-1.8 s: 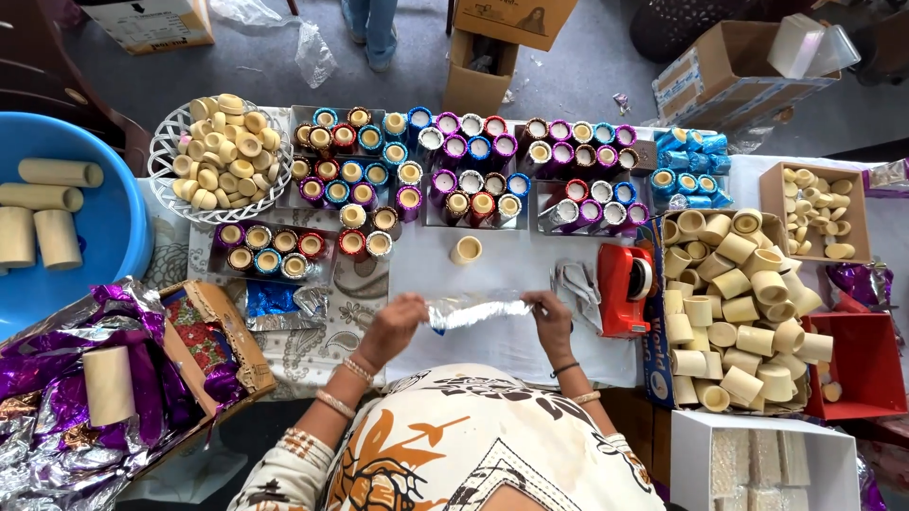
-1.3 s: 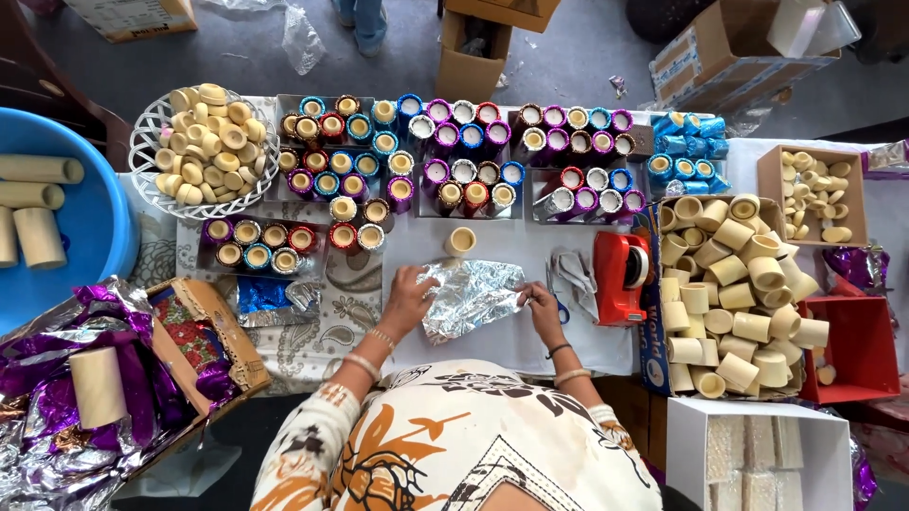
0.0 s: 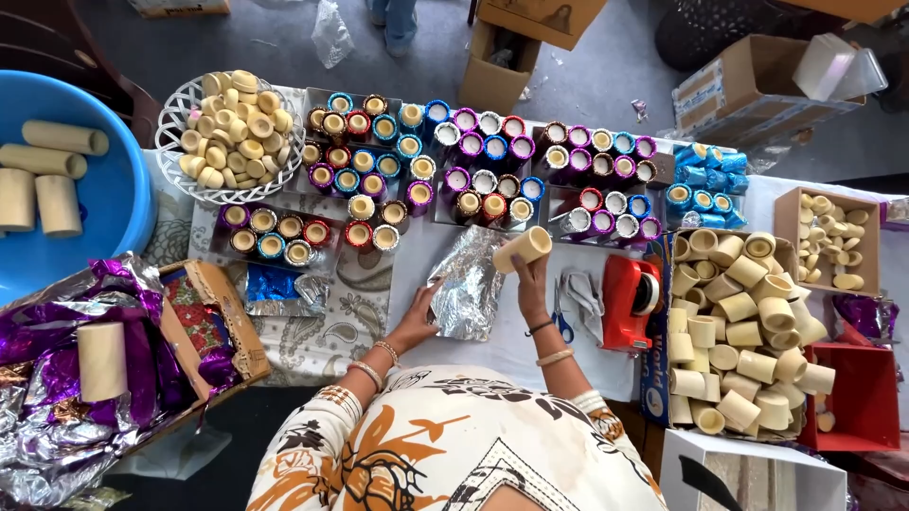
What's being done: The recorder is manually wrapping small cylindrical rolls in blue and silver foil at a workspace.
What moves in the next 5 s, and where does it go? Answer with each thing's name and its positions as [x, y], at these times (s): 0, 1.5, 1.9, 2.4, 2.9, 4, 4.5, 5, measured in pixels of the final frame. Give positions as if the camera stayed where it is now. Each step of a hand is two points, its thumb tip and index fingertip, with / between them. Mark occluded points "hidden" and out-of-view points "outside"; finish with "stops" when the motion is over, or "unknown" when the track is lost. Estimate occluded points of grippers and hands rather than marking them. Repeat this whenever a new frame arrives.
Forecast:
blue and silver foil sheet: [467, 281] [475, 268] [475, 264] [478, 265] stops
small cream cylindrical roll: [523, 250] [470, 286] [472, 289] [474, 287] [471, 286] hidden hidden hidden
left hand: [437, 328]/[444, 281] [440, 316]/[441, 308] [436, 317]/[440, 307] [441, 303]/[442, 294] [447, 279]/[440, 275] [464, 295]/[477, 287] stops
right hand: [511, 256]/[523, 235] [480, 300]/[475, 281] [487, 303]/[477, 284] [475, 317]/[479, 282] [492, 288]/[489, 280] [499, 281]/[506, 274] [506, 280]/[513, 272] [512, 289]/[509, 280]

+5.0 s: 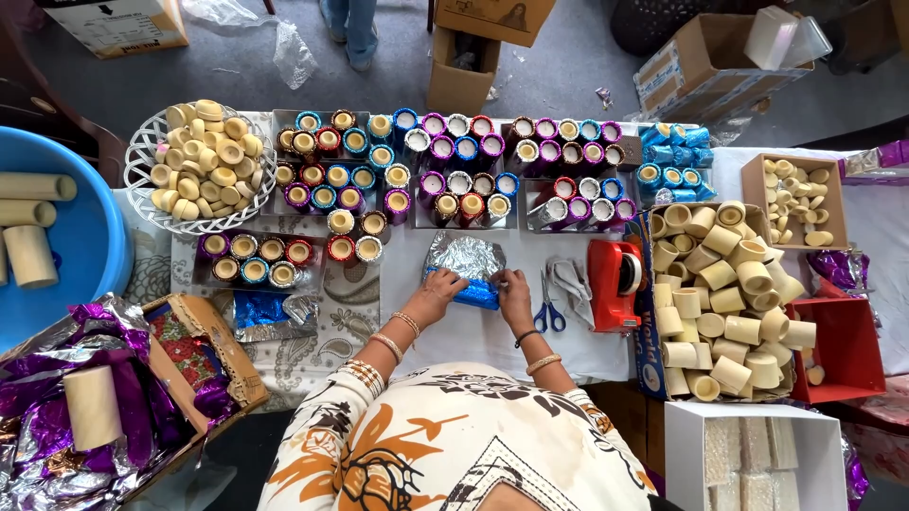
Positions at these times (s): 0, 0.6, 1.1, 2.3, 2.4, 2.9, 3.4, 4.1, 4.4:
left hand: [447, 296]/[467, 285] [452, 298]/[459, 282] [452, 296]/[458, 276] [446, 299]/[432, 274] [442, 298]/[430, 277] [443, 304]/[448, 288] [440, 308]/[445, 295] [437, 296]/[441, 288] [432, 290]/[435, 283]
right hand: [499, 286]/[495, 277] [478, 306]/[473, 278] [478, 305]/[475, 278] [485, 304]/[495, 276] [488, 301]/[496, 277] [498, 301]/[492, 287] [494, 310]/[492, 296] [496, 300]/[502, 293] [496, 292]/[500, 285]

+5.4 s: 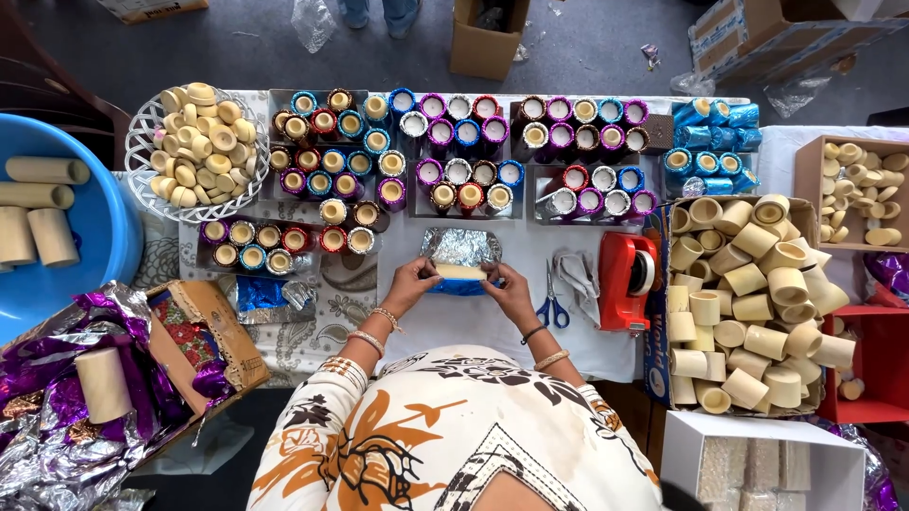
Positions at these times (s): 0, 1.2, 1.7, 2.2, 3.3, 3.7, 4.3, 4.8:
left hand: [441, 278]/[436, 277] [441, 290]/[448, 283] [440, 289]/[448, 283] [440, 289]/[447, 283] [446, 302]/[452, 294] [450, 307]/[456, 289] [448, 302]/[459, 285] [448, 301]/[461, 283]
right hand: [482, 282]/[492, 284] [486, 281]/[495, 282] [492, 279]/[496, 272] [493, 278]/[489, 268] [463, 281]/[463, 275] [464, 281]/[463, 275] [523, 273]/[521, 262] [656, 300]/[656, 297]

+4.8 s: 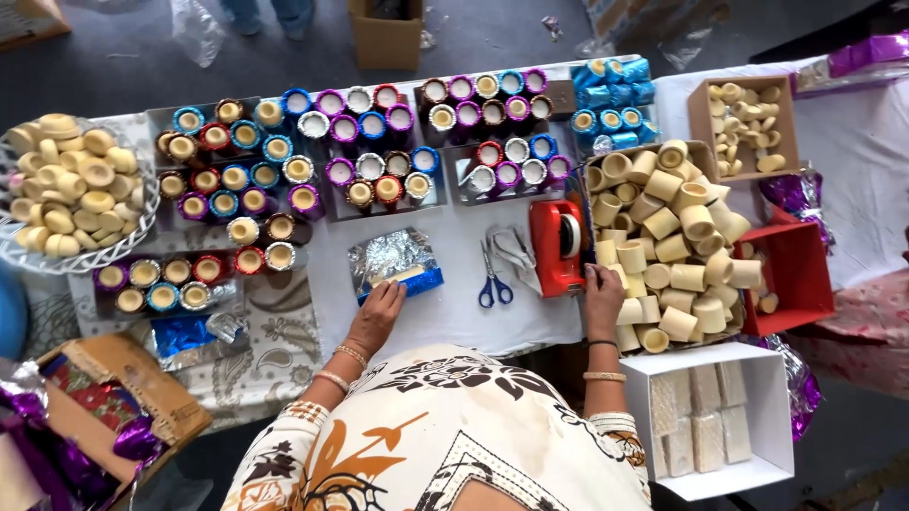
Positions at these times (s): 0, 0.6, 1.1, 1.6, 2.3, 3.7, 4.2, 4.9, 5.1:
piece of clear tape: hidden [572, 269] [575, 291] [577, 288] hidden hidden hidden hidden hidden
left hand: [391, 305]/[401, 284] [392, 304]/[404, 283] [392, 302]/[404, 281] [392, 297]/[405, 277] [394, 301]/[405, 285] [393, 282]/[404, 264] [393, 282]/[405, 265] [396, 280]/[407, 265] [401, 285]/[401, 263]
right hand: [589, 267]/[589, 264] [574, 280]/[579, 278] [577, 290]/[587, 288] [578, 289]/[582, 291] [452, 277]/[453, 278] [415, 259]/[414, 254] [422, 261]/[418, 252] [424, 257]/[416, 249] [418, 275]/[411, 263]

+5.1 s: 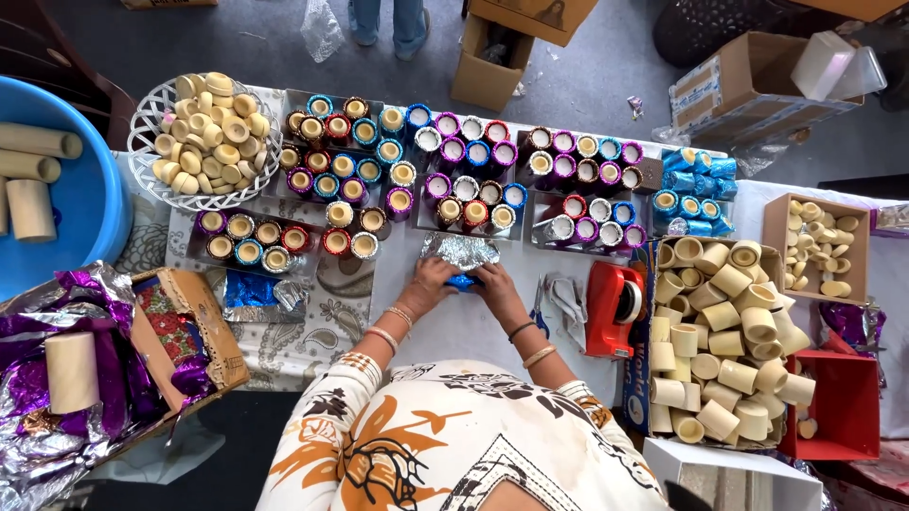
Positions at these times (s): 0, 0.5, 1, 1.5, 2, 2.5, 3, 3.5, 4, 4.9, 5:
piece of clear tape: hidden hidden hidden hidden [632, 332] [626, 352] [627, 352] hidden hidden hidden hidden
left hand: [453, 293]/[459, 272] [442, 268]/[439, 266] [441, 272]/[435, 261] [442, 273]/[436, 261] [445, 278]/[439, 261] [446, 276]/[439, 258] [448, 278]/[445, 264] [446, 279]/[450, 271] [445, 280]/[450, 272] [443, 277]/[448, 272] [452, 279]/[463, 271]
right hand: [472, 287]/[469, 274] [471, 289]/[469, 274] [485, 286]/[478, 268] [628, 335]/[634, 333] [632, 339]/[637, 341] [632, 352]/[641, 350] [621, 353]/[631, 359] [483, 289]/[486, 274] [477, 280]/[481, 275] stops

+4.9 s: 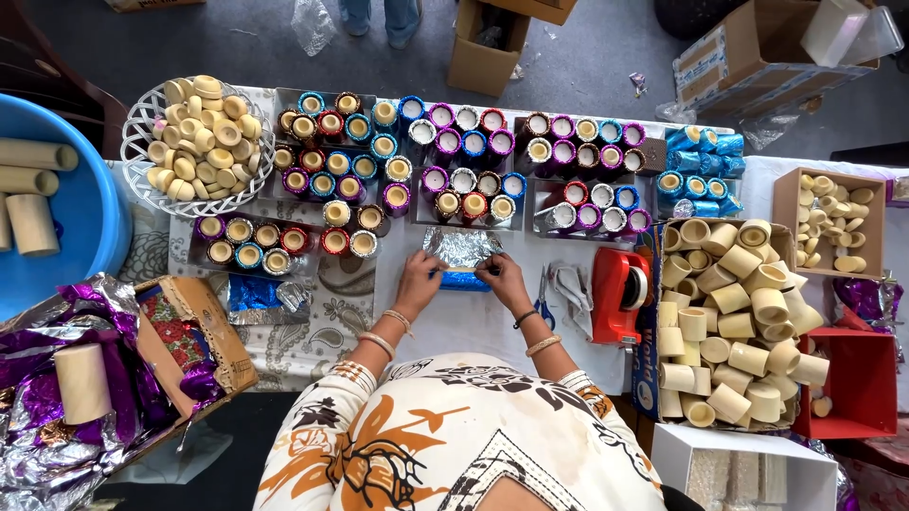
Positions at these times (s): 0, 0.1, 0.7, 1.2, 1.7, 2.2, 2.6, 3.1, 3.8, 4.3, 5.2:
right hand: [477, 272]/[481, 268] [478, 271]/[481, 265] [481, 272]/[483, 267] [501, 262]/[499, 256] [474, 273]/[475, 271] [475, 273]/[478, 269] [474, 275]/[476, 268] [474, 273]/[478, 266] [473, 272]/[477, 266] [476, 269]/[479, 263] [504, 253]/[504, 256]

